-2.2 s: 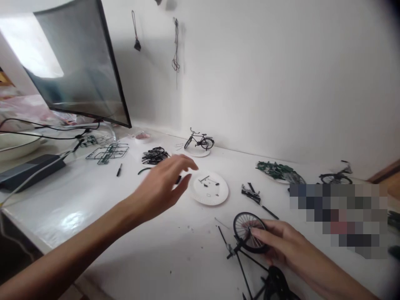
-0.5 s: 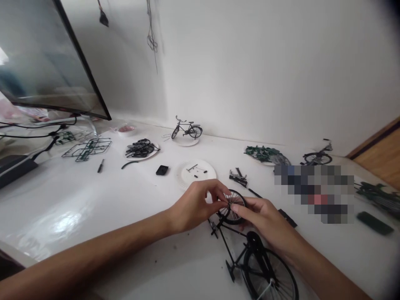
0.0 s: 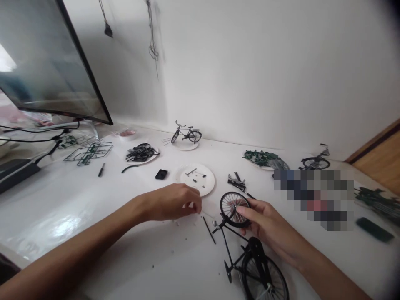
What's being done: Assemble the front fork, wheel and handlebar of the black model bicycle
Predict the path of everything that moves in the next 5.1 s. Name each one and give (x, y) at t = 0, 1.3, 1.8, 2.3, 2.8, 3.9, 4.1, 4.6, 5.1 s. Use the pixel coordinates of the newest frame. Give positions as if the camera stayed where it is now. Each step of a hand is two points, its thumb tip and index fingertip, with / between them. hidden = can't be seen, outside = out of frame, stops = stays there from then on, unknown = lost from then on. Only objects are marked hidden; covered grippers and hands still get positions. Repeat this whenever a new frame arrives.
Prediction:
black model bicycle: (245, 245) (244, 240) (240, 245) (240, 244) (239, 251) (241, 256) (240, 257) (233, 258) (233, 259)
left hand: (196, 211)/(199, 216) (203, 189)/(203, 189) (217, 207)/(213, 205) (222, 216)/(218, 213) (226, 220)/(230, 222) (221, 218)/(233, 229) (224, 219)/(231, 228) (228, 227)/(229, 228) (225, 217)/(228, 217)
right hand: (236, 206)/(231, 208) (239, 201)/(234, 202) (233, 202)/(229, 204) (231, 202)/(227, 206) (230, 205)/(224, 208) (226, 209)/(223, 215) (226, 210)/(222, 213) (228, 211)/(227, 218) (226, 212)/(222, 216)

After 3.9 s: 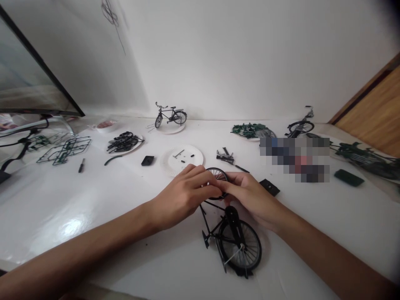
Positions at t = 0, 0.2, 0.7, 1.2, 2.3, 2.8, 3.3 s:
black model bicycle: (227, 219) (227, 220) (220, 222) (220, 223) (222, 227) (223, 224) (223, 217)
left hand: (207, 189)/(220, 198) (209, 190)/(218, 197) (213, 196)/(215, 197) (209, 187)/(213, 188) (208, 189)/(215, 186) (177, 160)/(181, 158) (200, 186)/(204, 187)
right hand: (212, 181)/(210, 186) (212, 181)/(209, 186) (214, 182)/(214, 189) (212, 183)/(210, 188) (211, 186)/(210, 192) (214, 183)/(213, 189) (219, 180)/(215, 179)

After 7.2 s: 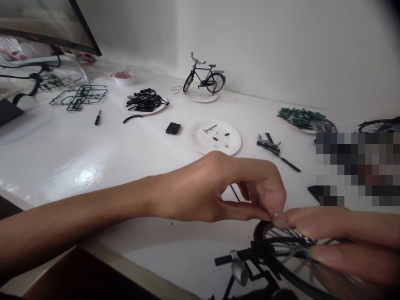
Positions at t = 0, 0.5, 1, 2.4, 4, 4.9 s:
black model bicycle: (269, 275) (268, 276) (265, 267) (272, 255) (208, 217) (252, 262)
left hand: (275, 222)/(281, 221) (277, 227)/(278, 215) (281, 223)/(274, 209) (273, 183)/(285, 193) unknown

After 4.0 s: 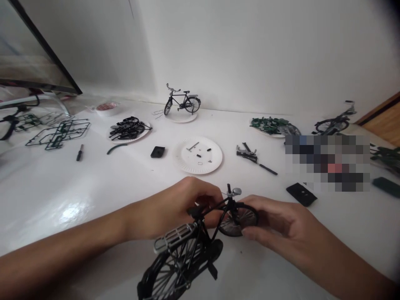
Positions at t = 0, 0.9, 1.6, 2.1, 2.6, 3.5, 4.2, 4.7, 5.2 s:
black model bicycle: (197, 240) (240, 281) (235, 269) (200, 263) (212, 245) (214, 248) (216, 247) (215, 241) (223, 236)
right hand: (241, 228)/(228, 215) (254, 258)/(231, 254) (252, 242)/(236, 234) (244, 240)/(237, 243) (249, 212)/(233, 204) (250, 205)/(237, 211) (253, 204)/(242, 212) (248, 200)/(237, 200) (257, 196)/(243, 195)

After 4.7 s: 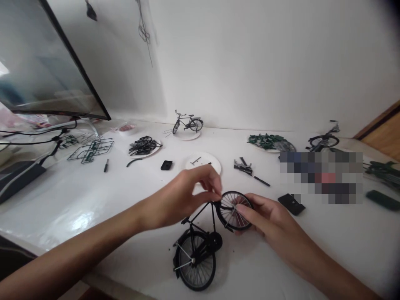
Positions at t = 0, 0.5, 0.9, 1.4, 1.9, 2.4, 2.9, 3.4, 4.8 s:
black model bicycle: (209, 236) (216, 232) (217, 229) (218, 232) (221, 236) (220, 242) (235, 253) (242, 253) (249, 249)
left hand: (218, 192)/(219, 191) (243, 201)/(239, 197) (243, 201)/(240, 196) (247, 201)/(244, 188) (239, 202)/(246, 183) (241, 206)/(248, 198) (242, 203)/(250, 204) (241, 206)/(248, 206) (240, 203)/(248, 194)
right hand: (235, 203)/(229, 204) (242, 200)/(234, 200) (243, 204)/(241, 210) (242, 200)/(236, 204) (246, 199)/(233, 196) (243, 203)/(231, 198) (243, 200)/(230, 199) (242, 201)/(230, 200) (245, 200)/(232, 196)

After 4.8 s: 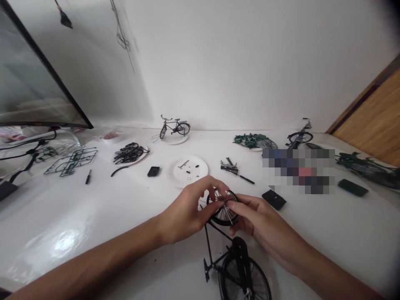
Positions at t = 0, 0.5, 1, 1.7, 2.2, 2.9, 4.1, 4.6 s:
black model bicycle: (231, 248) (234, 250) (237, 251) (238, 254) (237, 254) (218, 258) (216, 266) (221, 217)
left hand: (222, 203)/(229, 194) (225, 206)/(231, 192) (221, 205)/(233, 196) (229, 208)/(231, 201) (229, 207)/(229, 203) (230, 214)/(230, 211) (229, 219)/(229, 221) (215, 186)/(214, 183)
right hand: (228, 200)/(216, 197) (227, 201)/(216, 199) (226, 203)/(217, 203) (227, 205)/(217, 206) (226, 205)/(219, 208) (224, 207)/(215, 209) (222, 210)/(215, 212) (241, 182)/(236, 184)

